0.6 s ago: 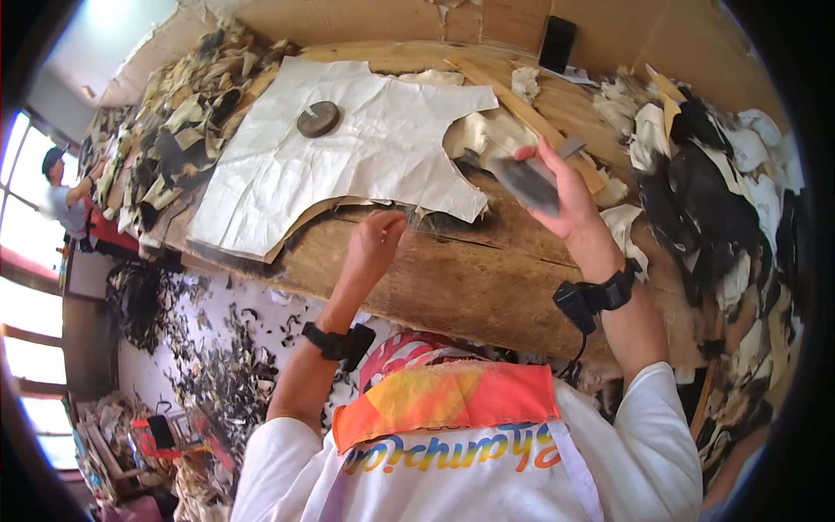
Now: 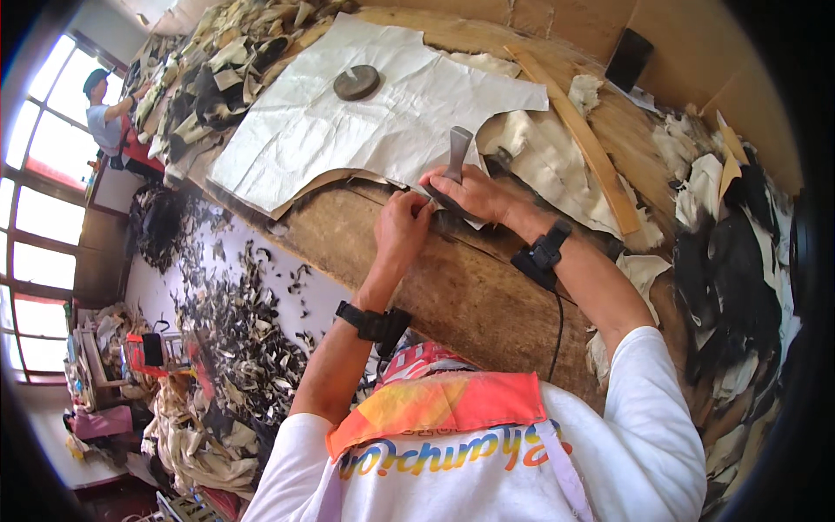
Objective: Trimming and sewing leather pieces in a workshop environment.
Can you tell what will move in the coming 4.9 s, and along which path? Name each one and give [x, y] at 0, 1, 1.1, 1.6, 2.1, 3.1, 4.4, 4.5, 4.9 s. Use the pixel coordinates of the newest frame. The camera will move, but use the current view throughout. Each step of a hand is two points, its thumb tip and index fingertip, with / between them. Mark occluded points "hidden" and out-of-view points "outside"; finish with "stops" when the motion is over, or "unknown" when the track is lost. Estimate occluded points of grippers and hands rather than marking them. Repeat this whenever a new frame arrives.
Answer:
curved-blade metal leather knife: [453, 172] [440, 173] [444, 175] [542, 156] [622, 222] [639, 219] [498, 152] [482, 161] [474, 177]
white paper pattern with printed brown back: [369, 115] [369, 115] [369, 115] [369, 115] [368, 119] [337, 102] [349, 105] stops
left hand: [431, 206]/[421, 203] [422, 208]/[418, 204] [410, 200]/[407, 200] [427, 254]/[424, 212] [478, 206]/[472, 202] [275, 136]/[268, 136] [482, 229]/[488, 220] stops
right hand: [432, 181]/[426, 185] [425, 188]/[421, 190] [429, 192]/[427, 197] [549, 116]/[507, 128] [646, 186]/[600, 177] [666, 181]/[624, 169] [482, 166]/[470, 176] [469, 178]/[459, 188] [464, 196]/[456, 201]

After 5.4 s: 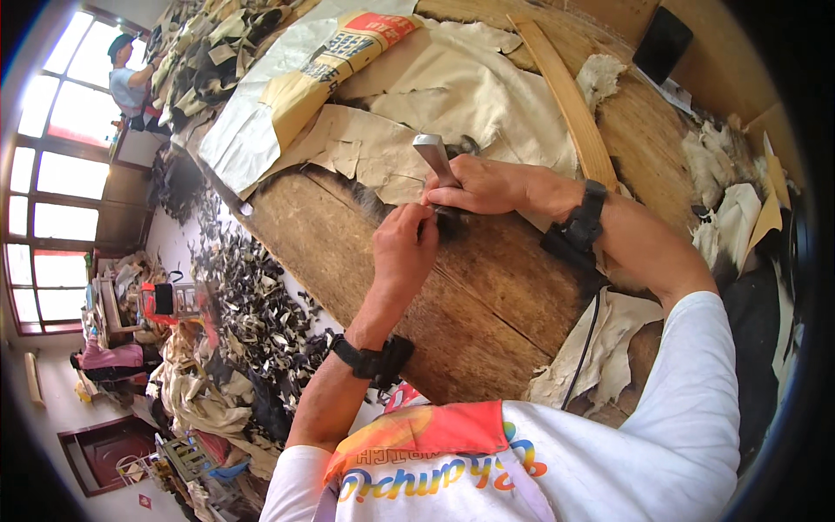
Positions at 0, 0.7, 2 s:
curved-blade metal leather knife: [442, 172] [406, 189] [480, 78]
left hand: [430, 220]/[428, 216] [423, 236]/[425, 228] [224, 249]/[200, 223]
right hand: [432, 202]/[434, 201] [401, 207]/[411, 201] [453, 110]/[450, 126]

